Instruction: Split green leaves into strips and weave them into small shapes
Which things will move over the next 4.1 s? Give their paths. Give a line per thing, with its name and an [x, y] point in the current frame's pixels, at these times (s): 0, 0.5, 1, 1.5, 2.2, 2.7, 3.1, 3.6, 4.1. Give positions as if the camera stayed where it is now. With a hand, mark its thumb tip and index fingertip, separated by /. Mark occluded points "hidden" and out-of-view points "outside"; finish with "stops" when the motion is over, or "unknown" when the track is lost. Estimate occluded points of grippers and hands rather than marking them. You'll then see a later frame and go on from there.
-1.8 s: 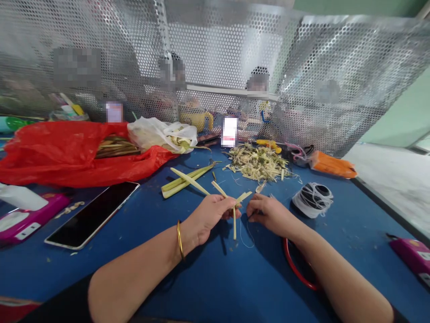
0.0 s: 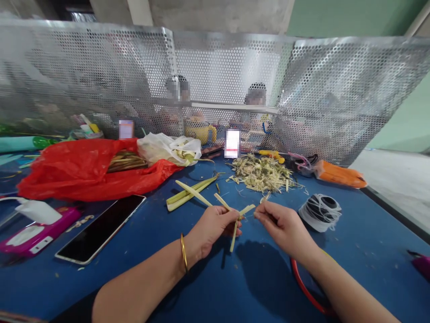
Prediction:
small woven leaf shape: [237, 216] [241, 222] [248, 223] [241, 220] [247, 222] [244, 230] [246, 221] [248, 240] [238, 220]
left hand: [243, 214]/[241, 221] [247, 222]/[245, 229] [255, 223]/[255, 228] [243, 223]/[247, 231] [253, 224]/[248, 221] [242, 236]/[243, 236] [247, 223]/[246, 219] [252, 245]/[249, 239] [240, 223]/[239, 221]
right hand: [257, 214]/[260, 224] [260, 214]/[260, 223] [249, 219]/[254, 226] [251, 228]/[250, 238] [247, 222]/[252, 229] [252, 228]/[254, 239] [246, 222]/[250, 229] [252, 223]/[260, 234] [246, 229]/[251, 240]

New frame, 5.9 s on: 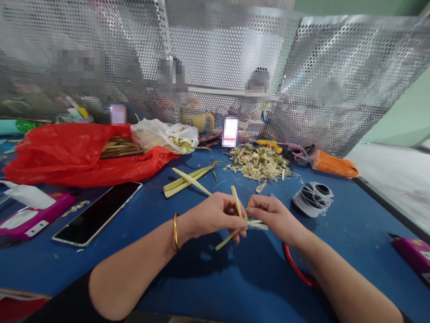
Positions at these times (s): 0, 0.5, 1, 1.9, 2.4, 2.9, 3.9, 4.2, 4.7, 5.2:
small woven leaf shape: [243, 222] [236, 206] [241, 210] [242, 209] [236, 202] [234, 200] [233, 211] [233, 213] [233, 213] [225, 203]
scissors with red and yellow handles: [293, 252] [293, 252] [293, 252] [293, 252] [293, 252] [293, 252] [293, 252] [293, 252] [293, 252] [294, 231]
left hand: [249, 226]/[245, 222] [239, 208]/[237, 205] [248, 211]/[244, 209] [250, 210]/[245, 209] [243, 200]/[242, 202] [239, 196]/[240, 197] [241, 209]/[240, 215] [239, 213]/[239, 218] [242, 213]/[239, 218] [232, 204]/[231, 209]
right hand: [246, 209]/[254, 218] [245, 211]/[245, 220] [246, 212]/[252, 217] [249, 208]/[253, 215] [245, 204]/[249, 213] [244, 205]/[242, 200] [249, 200]/[245, 189] [243, 213]/[236, 214] [248, 211]/[237, 214] [290, 235]/[288, 224]

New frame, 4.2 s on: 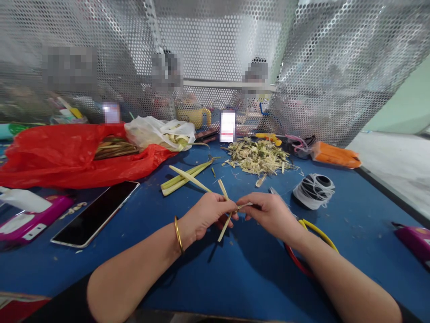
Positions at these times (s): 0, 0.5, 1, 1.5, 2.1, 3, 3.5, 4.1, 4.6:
small woven leaf shape: [232, 208] [232, 209] [224, 199] [227, 182] [226, 159] [228, 161] [230, 163] [234, 166] [236, 167]
scissors with red and yellow handles: [298, 228] [298, 228] [295, 225] [295, 221] [269, 176] [266, 184] stops
left hand: [238, 208]/[238, 214] [241, 208]/[238, 213] [231, 199]/[230, 204] [233, 181]/[231, 185] [233, 158]/[231, 161] [233, 161]/[233, 164] [235, 161]/[235, 165] [239, 164]/[239, 168] [241, 165]/[241, 169]
right hand: [242, 209]/[235, 210] [247, 206]/[237, 209] [291, 228]/[289, 217] [308, 235]/[301, 213] [269, 181]/[258, 182] [258, 186]/[255, 191] [256, 189]/[253, 193] [257, 188]/[252, 190] [257, 188]/[257, 197]

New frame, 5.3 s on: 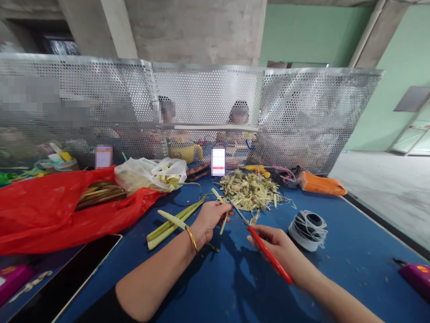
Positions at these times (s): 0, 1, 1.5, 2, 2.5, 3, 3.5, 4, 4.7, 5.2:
small woven leaf shape: [226, 208] [229, 209] [232, 213] [233, 211] [234, 213] [233, 215] [233, 216] [235, 214] [230, 208] [225, 202]
scissors with red and yellow handles: [255, 235] [260, 229] [264, 224] [266, 225] [266, 230] [266, 232] [266, 233] [270, 223] [271, 223] [266, 233]
left hand: [232, 209]/[232, 212] [239, 206]/[234, 211] [236, 203]/[239, 209] [239, 205]/[238, 209] [238, 208]/[238, 211] [236, 210]/[238, 214] [237, 212]/[240, 215] [240, 206]/[239, 210] [230, 201]/[228, 195] [225, 194]/[221, 191]
right hand: [243, 239]/[248, 244] [249, 228]/[247, 228] [255, 223]/[251, 223] [256, 227]/[252, 225] [257, 235]/[257, 237] [255, 237]/[257, 241] [255, 240]/[256, 243] [257, 225]/[255, 223] [260, 230]/[256, 219] [255, 240]/[254, 230]

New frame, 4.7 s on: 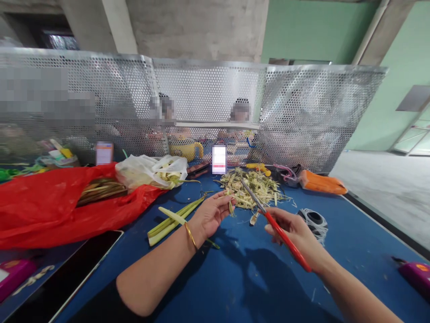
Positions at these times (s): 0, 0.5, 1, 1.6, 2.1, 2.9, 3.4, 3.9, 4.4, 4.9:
scissors with red and yellow handles: [272, 221] [265, 230] [264, 228] [265, 228] [268, 222] [262, 225] [258, 229] [251, 248] [253, 251] [254, 243]
long pale green leaf: [181, 221] [181, 221] [181, 221] [181, 221] [181, 221] [181, 221] [181, 221] [181, 221] [181, 221] [192, 233]
left hand: [231, 198]/[229, 193] [225, 191]/[222, 189] [228, 194]/[226, 192] [228, 194]/[226, 192] [227, 195]/[227, 193] [228, 189]/[235, 196] [220, 185]/[233, 194] [233, 194]/[238, 202] [236, 176]/[233, 168] [185, 225]/[189, 224]
right hand: [261, 227]/[257, 217] [256, 238]/[254, 227] [260, 234]/[255, 216] [261, 234]/[255, 220] [261, 225]/[259, 215] [259, 229]/[257, 219] [256, 234]/[254, 220] [255, 252]/[249, 241] [252, 258]/[250, 249] [257, 243]/[252, 228]

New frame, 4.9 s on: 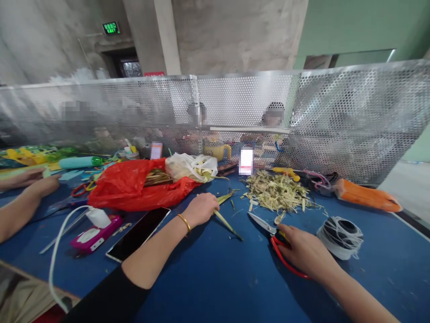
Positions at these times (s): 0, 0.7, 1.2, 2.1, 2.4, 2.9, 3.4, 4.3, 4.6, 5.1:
long pale green leaf: [222, 219] [231, 213] [240, 208] [247, 258] [248, 259] [243, 268] [243, 275] [265, 273] [263, 266] [254, 268]
left hand: [216, 212]/[219, 211] [233, 204]/[236, 205] [238, 213]/[239, 225] [251, 225]/[248, 232] [246, 220]/[248, 222] [250, 231]/[250, 233] [251, 235]/[253, 236] [248, 229]/[247, 230] [247, 224]/[250, 226] [247, 225]/[248, 229]
right hand: [280, 241]/[276, 227] [237, 238]/[241, 238] [257, 221]/[258, 231] [243, 233]/[254, 237] [244, 235]/[251, 242] [254, 233]/[251, 231] [252, 241]/[251, 244] [257, 239]/[255, 240] [246, 232]/[249, 241] [243, 234]/[247, 243]

